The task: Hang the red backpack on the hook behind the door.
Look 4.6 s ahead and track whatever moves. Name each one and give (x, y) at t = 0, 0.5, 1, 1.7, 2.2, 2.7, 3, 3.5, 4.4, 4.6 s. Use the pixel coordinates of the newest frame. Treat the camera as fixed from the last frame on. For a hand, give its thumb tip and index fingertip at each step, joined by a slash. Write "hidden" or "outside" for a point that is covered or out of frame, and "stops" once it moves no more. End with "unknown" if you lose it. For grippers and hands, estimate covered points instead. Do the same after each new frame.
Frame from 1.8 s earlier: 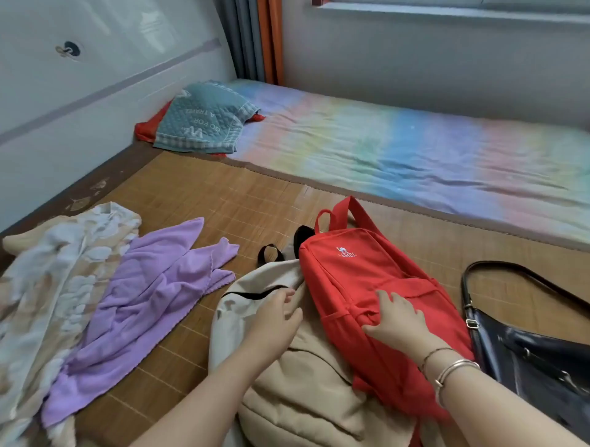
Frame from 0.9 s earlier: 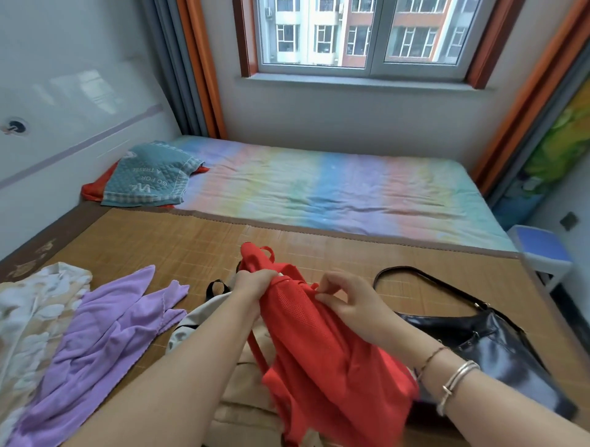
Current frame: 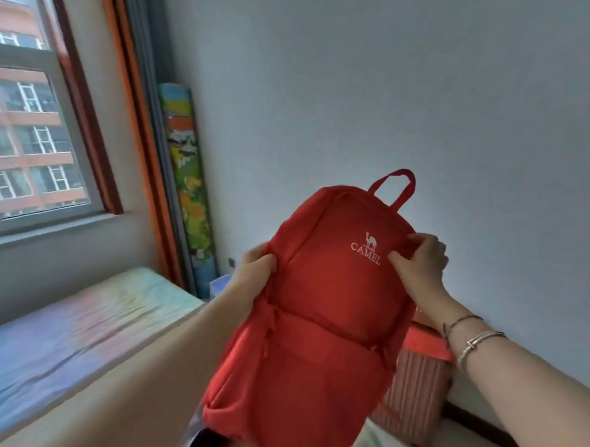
red backpack: (318, 318) outside outside outside hidden hidden hidden hidden hidden hidden
left hand: (272, 272)/(289, 260) (546, 257)/(560, 254) outside unknown
right hand: (391, 252)/(412, 235) outside outside unknown

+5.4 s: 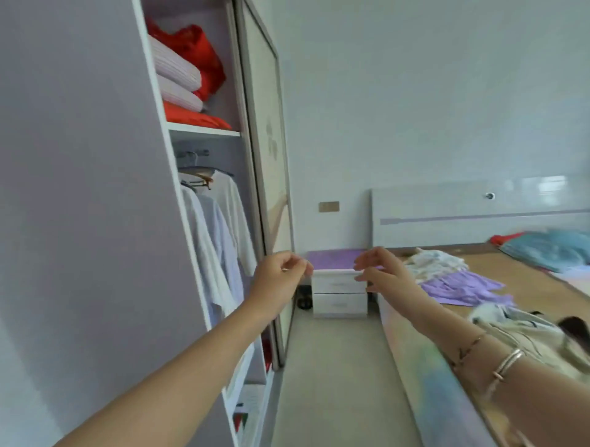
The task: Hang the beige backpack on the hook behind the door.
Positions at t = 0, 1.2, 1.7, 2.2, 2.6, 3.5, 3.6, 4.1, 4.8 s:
beige backpack: (539, 348) (539, 348) (539, 348) (549, 346) (535, 285) (383, 320) (352, 336) outside hidden
left hand: (303, 264)/(314, 274) (540, 290)/(548, 291) (554, 321)/(564, 322) (536, 312)/(541, 309) (503, 254)/(499, 242) (339, 250)/(347, 248) (304, 255)/(312, 252) outside unknown
right hand: (365, 274)/(358, 266) outside outside (582, 339)/(580, 330) (535, 268)/(529, 250) (382, 262)/(377, 250) (350, 276)/(337, 260) outside unknown

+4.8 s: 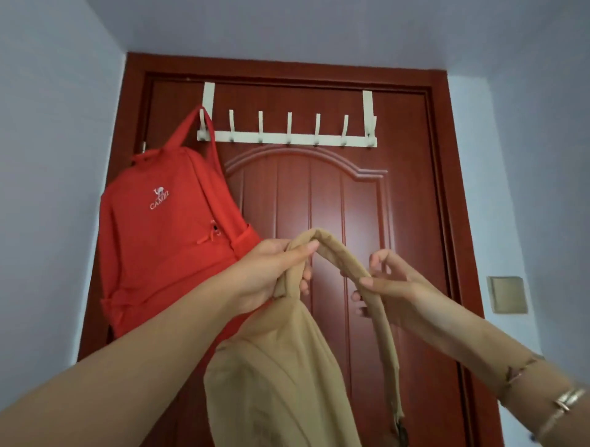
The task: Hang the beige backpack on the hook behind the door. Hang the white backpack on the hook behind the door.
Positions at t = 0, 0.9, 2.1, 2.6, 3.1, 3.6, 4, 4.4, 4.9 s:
beige backpack: (281, 382) (256, 206) (252, 262) (238, 287) stops
left hand: (317, 244)/(315, 257) (239, 107)/(241, 106) (281, 190)/(284, 183) (435, 331)/(449, 342) unknown
right hand: (358, 283)/(370, 271) (274, 126)/(266, 113) (325, 216)/(312, 205) (556, 394)/(507, 360) unknown

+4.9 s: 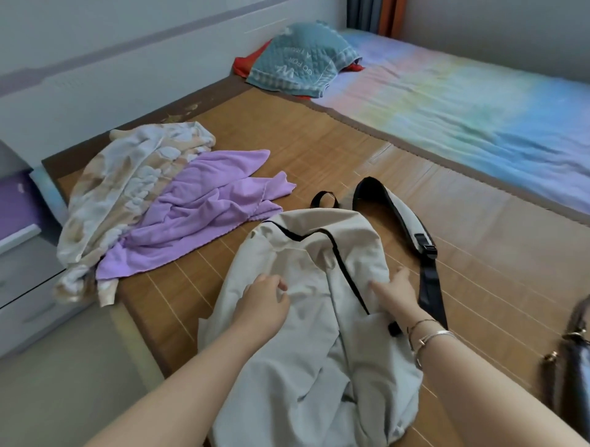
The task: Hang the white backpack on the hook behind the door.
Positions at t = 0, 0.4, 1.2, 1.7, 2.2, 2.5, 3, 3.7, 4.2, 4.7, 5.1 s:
white backpack with black trim: (313, 332) (307, 344) hidden hidden hidden hidden hidden hidden hidden hidden hidden
left hand: (283, 291)/(285, 290) (279, 255)/(271, 228) unknown
right hand: (368, 281)/(391, 274) (348, 272)/(333, 267) unknown

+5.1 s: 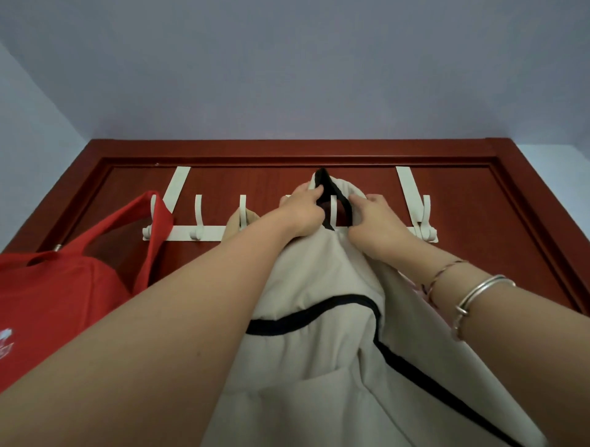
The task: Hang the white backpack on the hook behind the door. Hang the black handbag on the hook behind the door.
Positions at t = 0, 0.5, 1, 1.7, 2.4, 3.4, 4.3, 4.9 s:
white backpack with black trim: (332, 350) (329, 405) outside outside stops
left hand: (311, 213)/(320, 186) (332, 253)/(342, 225) (373, 330)/(387, 292) unknown
right hand: (356, 227)/(343, 205) (378, 277)/(356, 248) (492, 379)/(447, 327) unknown

